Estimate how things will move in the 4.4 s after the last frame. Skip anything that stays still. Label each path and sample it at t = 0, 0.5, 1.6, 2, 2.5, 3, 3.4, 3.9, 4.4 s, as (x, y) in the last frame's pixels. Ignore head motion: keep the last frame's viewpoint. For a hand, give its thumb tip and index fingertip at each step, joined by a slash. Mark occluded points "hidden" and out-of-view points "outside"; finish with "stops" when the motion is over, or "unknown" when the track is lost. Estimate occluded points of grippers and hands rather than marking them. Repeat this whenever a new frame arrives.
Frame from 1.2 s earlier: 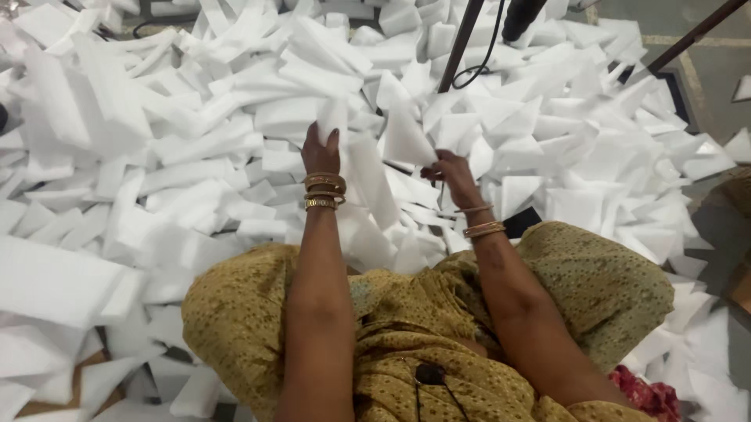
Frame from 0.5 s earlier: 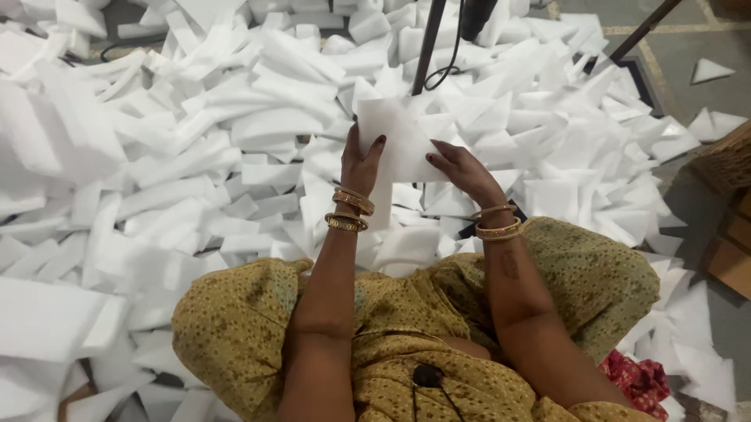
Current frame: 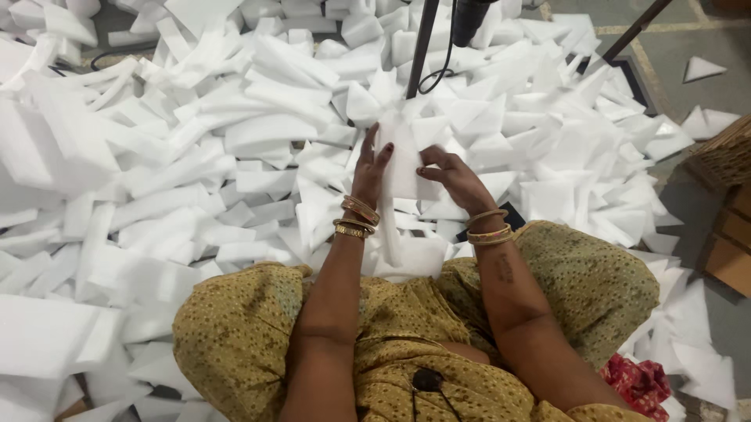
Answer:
long white foam strip: (390, 188) (383, 186) (394, 194) (399, 191) (404, 190) (427, 139) (443, 143) (428, 200) (368, 163)
triangular white foam piece: (413, 169) (437, 164) (423, 171) (427, 169) (431, 170) (455, 119) (469, 109) (461, 168) (402, 170)
left hand: (391, 147)/(376, 124) (375, 150)/(380, 140) (394, 156)/(389, 128) (403, 156)/(393, 127) (410, 158)/(399, 129) (418, 91)/(421, 71) (436, 74)/(441, 45) (415, 144)/(417, 116) (346, 140)/(343, 124)
right hand: (422, 171)/(417, 161) (451, 152)/(438, 151) (434, 169)/(424, 145) (436, 166)/(427, 140) (439, 166)/(433, 142) (460, 106)/(453, 86) (481, 93)/(471, 71) (466, 154)/(460, 136) (412, 173)/(406, 157)

